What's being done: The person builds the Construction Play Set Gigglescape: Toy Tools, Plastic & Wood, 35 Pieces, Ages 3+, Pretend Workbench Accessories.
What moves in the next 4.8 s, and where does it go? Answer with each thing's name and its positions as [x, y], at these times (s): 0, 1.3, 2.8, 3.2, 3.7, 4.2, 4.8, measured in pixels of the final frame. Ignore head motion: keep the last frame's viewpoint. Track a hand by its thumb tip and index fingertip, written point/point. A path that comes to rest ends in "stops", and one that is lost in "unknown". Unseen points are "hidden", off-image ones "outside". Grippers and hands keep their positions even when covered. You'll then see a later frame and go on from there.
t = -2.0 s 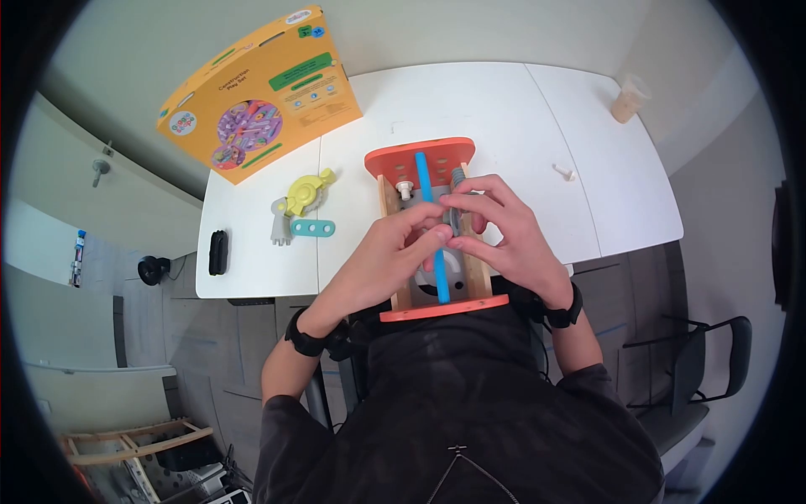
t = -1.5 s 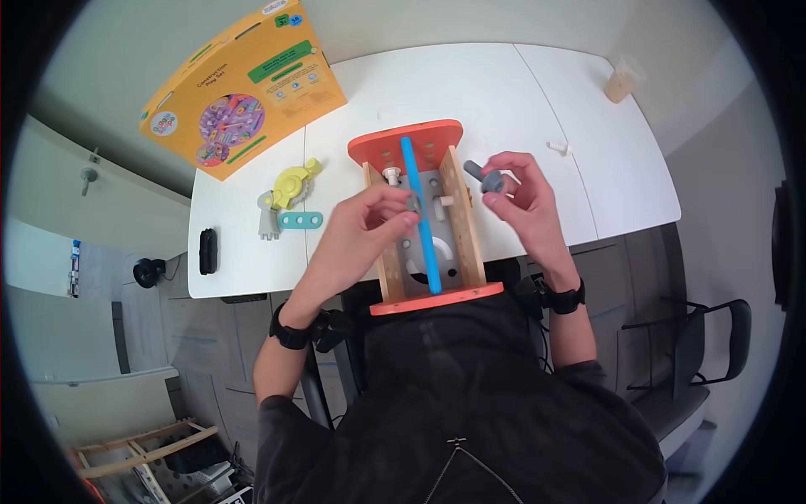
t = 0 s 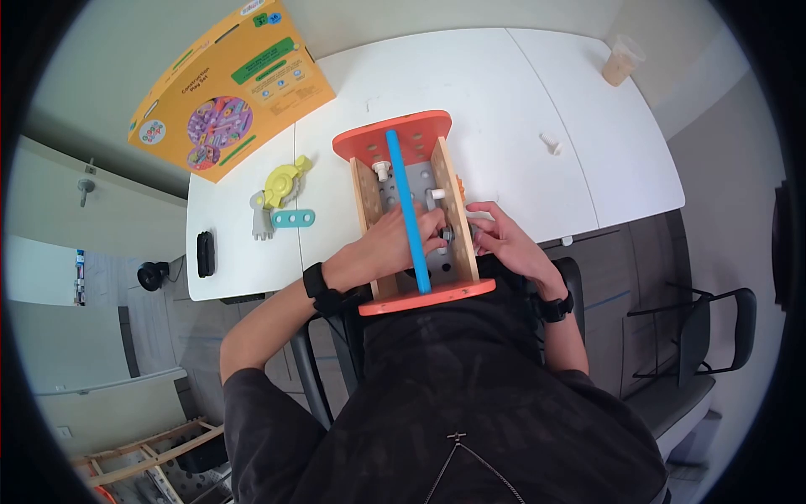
wooden toy toolbox workbench with orange ends: [413, 217] [393, 212] stops
gray toy bolt: [472, 232] [460, 228] stops
right hand: [477, 233]/[466, 208] [476, 221]/[472, 227] [466, 220]/[472, 232] [462, 227]/[465, 229] [463, 226]/[471, 246] [463, 232]/[471, 242] [462, 224]/[467, 243]

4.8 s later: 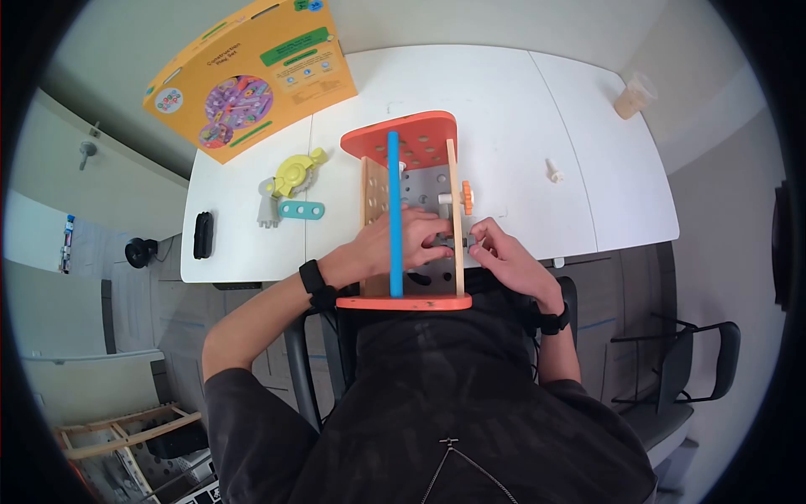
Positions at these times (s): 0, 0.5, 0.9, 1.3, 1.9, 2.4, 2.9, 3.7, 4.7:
wooden toy toolbox workbench with orange ends: [408, 214] [410, 216] [409, 214] [411, 211] [418, 213] [423, 217] [422, 215] [435, 182] [410, 167]
gray toy bolt: [467, 241] [469, 245] [467, 244] [469, 234] [473, 240] [473, 246] [472, 245] [503, 192] hidden
left hand: [443, 254]/[442, 239] [446, 257]/[442, 241] [449, 254]/[450, 236] [450, 247]/[445, 236] [456, 252]/[457, 233] [458, 255]/[460, 238] [458, 256]/[461, 236] [362, 193]/[371, 171] [392, 170]/[410, 147]
right hand: [475, 233]/[476, 252] [474, 240]/[473, 248] [474, 232]/[473, 255] [477, 240]/[478, 228] [485, 226]/[482, 247] [484, 238]/[484, 250] [481, 237]/[483, 251] [471, 233]/[498, 175] [445, 232]/[433, 213]

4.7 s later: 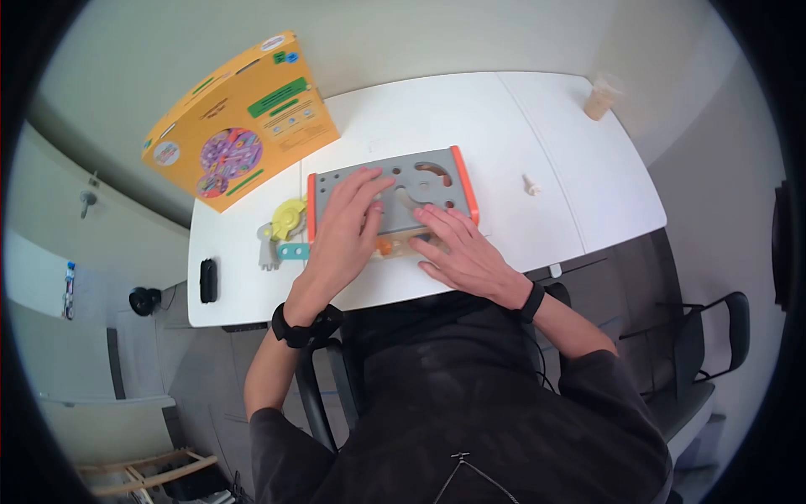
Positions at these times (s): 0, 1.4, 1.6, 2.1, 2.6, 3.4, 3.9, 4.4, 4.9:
white toy bolt: [530, 185] [458, 196] [451, 198] stops
left hand: [376, 206]/[389, 184] [431, 182]/[443, 180] [430, 180]/[438, 177] [438, 200]/[436, 190] [449, 210]/[442, 195] [454, 212]/[440, 195] [453, 209]/[444, 193] [455, 210]/[439, 202] [454, 210]/[440, 199]
right hand: [432, 256]/[417, 240] [486, 195]/[465, 178] [481, 192]/[455, 180] [450, 192]/[461, 180] [456, 197]/[442, 181] [458, 200]/[462, 188] [461, 200]/[462, 185] [457, 203]/[467, 189] [453, 204]/[459, 186]

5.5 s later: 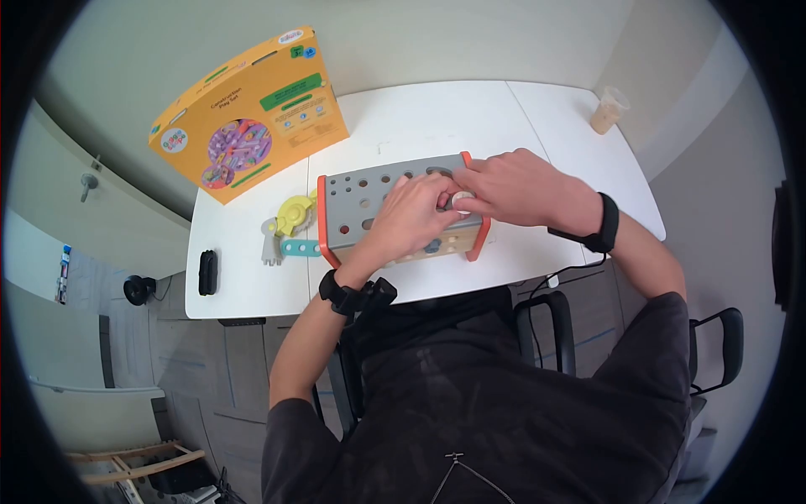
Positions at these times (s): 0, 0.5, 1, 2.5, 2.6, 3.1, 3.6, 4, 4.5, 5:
left hand: [460, 215]/[449, 201] [465, 221]/[446, 205] [465, 222]/[447, 201] [467, 230]/[455, 178] [464, 230]/[452, 175] [466, 229]/[453, 168] [465, 228]/[454, 168] [464, 229]/[455, 168] [461, 228]/[457, 173] [452, 216]/[453, 176]
right hand: [466, 197]/[470, 189] [463, 202]/[470, 197] [461, 203]/[469, 195] [472, 207]/[466, 193] [472, 204]/[470, 190] [466, 209]/[467, 201] [465, 207]/[466, 202] [463, 213]/[465, 202] [462, 205]/[482, 204] [451, 203]/[473, 200]

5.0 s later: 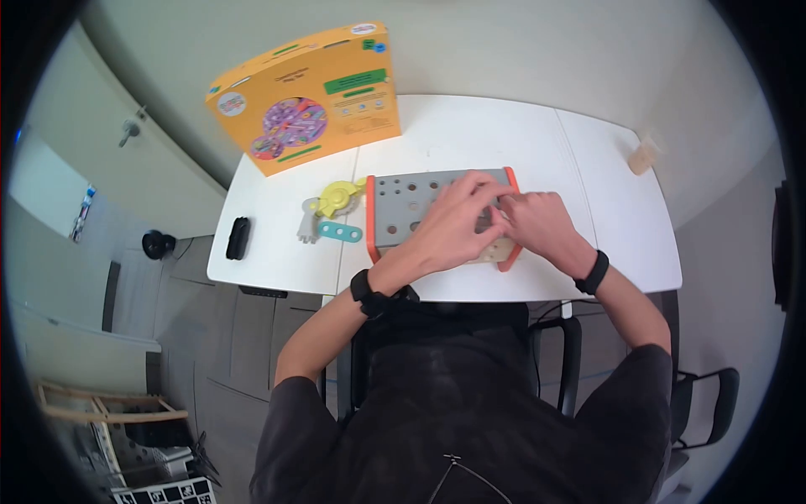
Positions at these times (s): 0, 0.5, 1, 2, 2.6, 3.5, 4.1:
white toy bolt: [504, 216] [504, 216] [501, 218] [484, 225] stops
teal three-hole strip: [340, 232] [343, 233] [335, 199] [389, 229] [382, 230] stops
yellow-green toy circular saw with gray base: [334, 199] [334, 199] [334, 199] [334, 200] [318, 130] [383, 178] [376, 189]
left hand: [495, 224]/[503, 188] [322, 233]/[328, 220] [327, 217]/[320, 206] [312, 212]/[302, 188] [331, 160]/[325, 144] [384, 178]/[386, 145] [385, 190]/[384, 146]
right hand: [494, 214]/[513, 214] [495, 210]/[513, 217] [492, 213]/[512, 206] [423, 246]/[429, 223] [437, 215]/[442, 195] [412, 220]/[411, 196] [391, 233]/[389, 210]

